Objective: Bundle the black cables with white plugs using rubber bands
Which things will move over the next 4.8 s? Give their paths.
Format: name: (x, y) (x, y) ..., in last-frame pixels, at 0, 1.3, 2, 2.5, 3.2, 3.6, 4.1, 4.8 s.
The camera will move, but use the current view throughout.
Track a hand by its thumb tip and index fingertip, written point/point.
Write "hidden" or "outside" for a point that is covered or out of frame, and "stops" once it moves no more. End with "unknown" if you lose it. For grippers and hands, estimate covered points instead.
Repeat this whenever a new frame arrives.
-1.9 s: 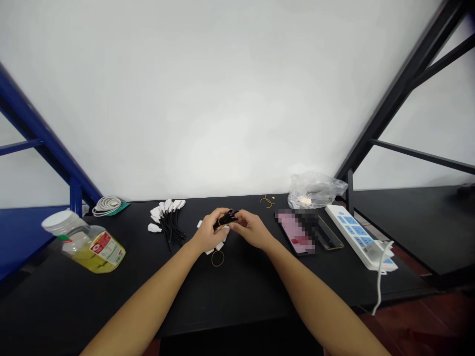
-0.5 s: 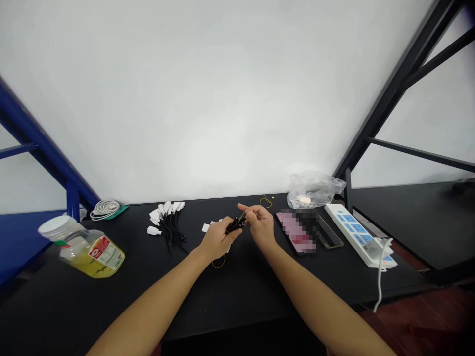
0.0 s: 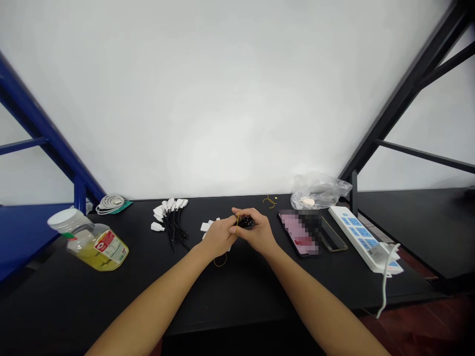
bundle of black cables with white plugs: (229, 226) (228, 228) (230, 230) (227, 228) (223, 227) (212, 207) (252, 197) (255, 195)
yellow rubber band: (237, 218) (248, 221) (246, 222) (245, 217) (224, 218) (209, 197) (251, 190) (259, 185)
left hand: (240, 227)/(241, 225) (243, 228)/(239, 229) (244, 231)/(240, 232) (243, 225)/(241, 225) (230, 218)/(231, 216) (216, 198)/(214, 204) (254, 192)/(249, 194) (183, 208)/(172, 207)
right hand: (231, 230)/(237, 216) (239, 215)/(238, 211) (244, 212)/(242, 209) (242, 221)/(253, 197) (240, 218)/(241, 212) (237, 243)/(243, 239) (228, 257)/(227, 237) (230, 256)/(221, 258)

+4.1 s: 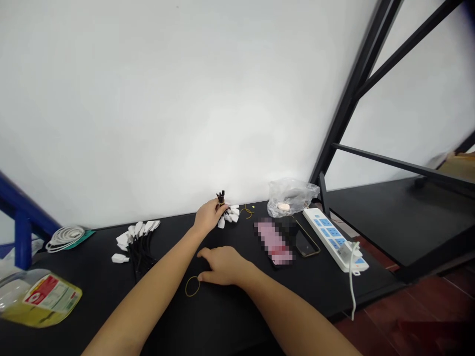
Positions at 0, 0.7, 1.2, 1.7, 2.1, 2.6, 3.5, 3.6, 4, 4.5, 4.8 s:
bunch of black cables with white plugs: (137, 244) (137, 244) (137, 244) (137, 244) (137, 244) (209, 242) (206, 245) (209, 244) stops
yellow rubber band: (221, 204) (229, 197) stops
left hand: (226, 204)/(223, 206) (151, 230)/(141, 231) (161, 240)/(164, 237) (164, 229)/(167, 226) (199, 240)/(201, 243) (163, 243)/(171, 238) (197, 240)/(196, 238) (183, 238)/(183, 234) (172, 242)/(169, 244) (178, 234)/(183, 230) (157, 246)/(165, 243)
right hand: (199, 280)/(199, 257) (202, 278)/(193, 282) (202, 280)/(201, 281) (199, 282)/(199, 279) (199, 252)/(203, 245) (201, 247)/(214, 256) (203, 247)/(204, 250) (207, 240)/(207, 243) (208, 241)/(204, 238) (206, 239)/(209, 247) (209, 237)/(208, 238)

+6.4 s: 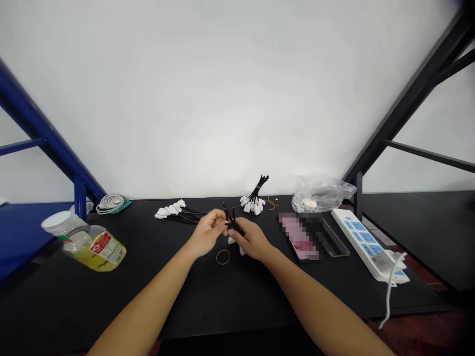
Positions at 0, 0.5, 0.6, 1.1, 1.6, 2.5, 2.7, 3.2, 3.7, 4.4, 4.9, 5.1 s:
bunch of black cables with white plugs: (235, 228) (238, 227) (238, 227) (238, 228) (238, 228) (243, 229) (243, 229) (245, 227) (244, 227) (236, 233) (243, 228) (243, 227)
left hand: (227, 221)/(225, 221) (185, 219)/(192, 216) (184, 220)/(191, 218) (201, 206)/(200, 206) (231, 226)/(231, 226) (222, 222)/(219, 220) (219, 225)/(216, 215) (233, 232)/(239, 234) (179, 222)/(184, 214) (227, 224)/(229, 224) (203, 217)/(206, 213) (203, 217)/(206, 216)
right hand: (230, 230)/(231, 230) (233, 226)/(237, 232) (233, 227)/(237, 232) (233, 227)/(236, 231) (232, 227)/(233, 230) (237, 222)/(238, 226) (238, 221)/(238, 224) (234, 223)/(237, 224) (236, 221)/(239, 228) (227, 237)/(231, 231) (234, 223)/(237, 226) (235, 222)/(237, 225)

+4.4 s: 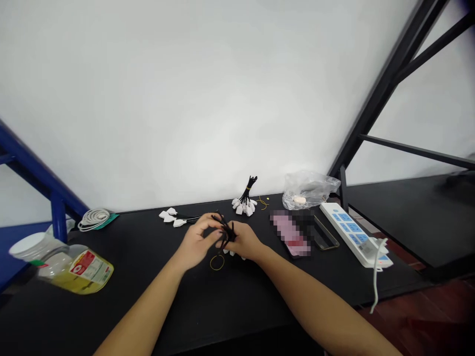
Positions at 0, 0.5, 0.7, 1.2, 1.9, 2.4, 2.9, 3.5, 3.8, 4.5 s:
bunch of black cables with white plugs: (229, 236) (237, 230) (237, 229) (235, 231) (235, 232) (234, 235) (236, 231) (233, 234) stops
left hand: (219, 228)/(221, 228) (196, 223)/(199, 218) (196, 223)/(199, 222) (214, 223)/(216, 222) (195, 221)/(196, 223) (226, 231)/(228, 233) (181, 220)/(184, 220) (218, 222)/(220, 225) (193, 219)/(192, 209) (223, 225)/(224, 227)
right hand: (220, 241)/(224, 235) (227, 226)/(230, 229) (228, 225)/(230, 228) (225, 229)/(226, 223) (226, 227)/(235, 232) (222, 237)/(224, 233) (229, 223)/(236, 230) (225, 233)/(229, 234) (227, 229)/(231, 232) (224, 238)/(224, 233)

